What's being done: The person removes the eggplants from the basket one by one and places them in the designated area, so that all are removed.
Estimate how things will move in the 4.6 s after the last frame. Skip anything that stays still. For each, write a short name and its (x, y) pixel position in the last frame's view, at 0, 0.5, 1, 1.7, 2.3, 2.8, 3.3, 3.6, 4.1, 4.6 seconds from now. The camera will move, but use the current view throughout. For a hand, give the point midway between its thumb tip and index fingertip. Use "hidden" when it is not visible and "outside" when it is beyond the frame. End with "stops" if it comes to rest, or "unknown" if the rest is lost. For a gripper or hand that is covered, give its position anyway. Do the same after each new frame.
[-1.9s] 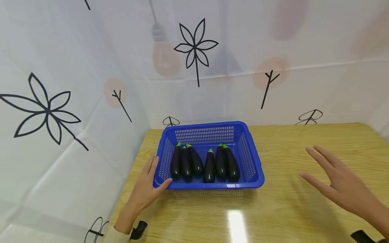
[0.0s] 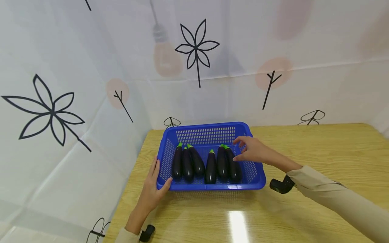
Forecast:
dark purple eggplant: (233, 165) (234, 167) (233, 160) (242, 147) (254, 145) (261, 145) (265, 147) (267, 149) (269, 153) (267, 154)
right hand: (239, 153) (233, 158) (234, 152) (243, 138) (256, 136) (262, 136) (267, 137) (269, 141) stops

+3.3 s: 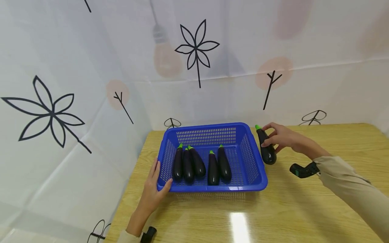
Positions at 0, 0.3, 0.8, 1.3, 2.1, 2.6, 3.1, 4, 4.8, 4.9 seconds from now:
dark purple eggplant: (266, 146) (269, 149) (270, 153) (268, 154) (264, 156) stops
dark purple eggplant: (224, 163) (224, 163) (224, 163) (224, 163) (224, 163) (224, 163) (224, 163) (226, 155) (243, 145) (245, 145)
right hand: (268, 137) (271, 141) (272, 145) (271, 144) (259, 137) (240, 143) (226, 155) (224, 151) (242, 139) (244, 138)

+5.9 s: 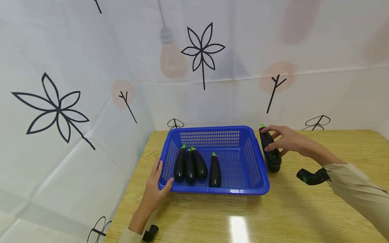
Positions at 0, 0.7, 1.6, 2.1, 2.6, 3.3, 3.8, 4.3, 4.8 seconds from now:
dark purple eggplant: (270, 147) (286, 150) (291, 158) stops
right hand: (269, 141) (285, 143) (292, 151) (294, 150) (289, 142) (270, 140) (258, 143) (246, 148) (231, 154)

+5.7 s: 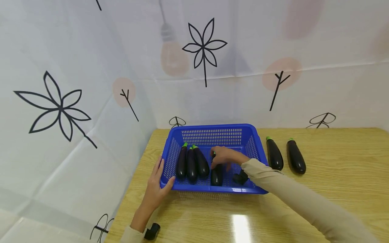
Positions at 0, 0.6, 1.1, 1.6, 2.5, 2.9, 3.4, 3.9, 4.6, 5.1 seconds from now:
dark purple eggplant: (216, 170) (220, 168) (226, 163) (233, 159) (253, 153) (262, 149) (274, 149) (289, 151) (309, 154) (314, 158)
right hand: (216, 162) (218, 160) (223, 153) (230, 149) (250, 141) (259, 137) (271, 136) (285, 138) (304, 141) (312, 146)

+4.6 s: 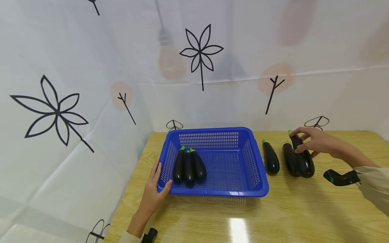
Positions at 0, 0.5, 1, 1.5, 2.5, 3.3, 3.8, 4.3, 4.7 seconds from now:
dark purple eggplant: (302, 156) (301, 157) (305, 161) (314, 162) stops
right hand: (299, 144) (307, 148) (312, 152) (313, 148) (273, 137) (246, 141) (232, 146) (222, 151) (215, 155)

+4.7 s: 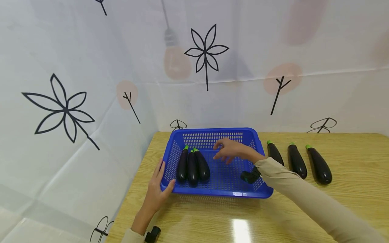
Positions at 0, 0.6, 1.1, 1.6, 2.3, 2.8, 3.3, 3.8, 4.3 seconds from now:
dark purple eggplant: (202, 165) (202, 165) (203, 166) (208, 163) (221, 160) (232, 158) (246, 155) (264, 155) (280, 158)
right hand: (219, 155) (211, 161) (206, 162) (211, 158) (224, 155) (234, 151) (249, 148) (267, 148) (285, 150)

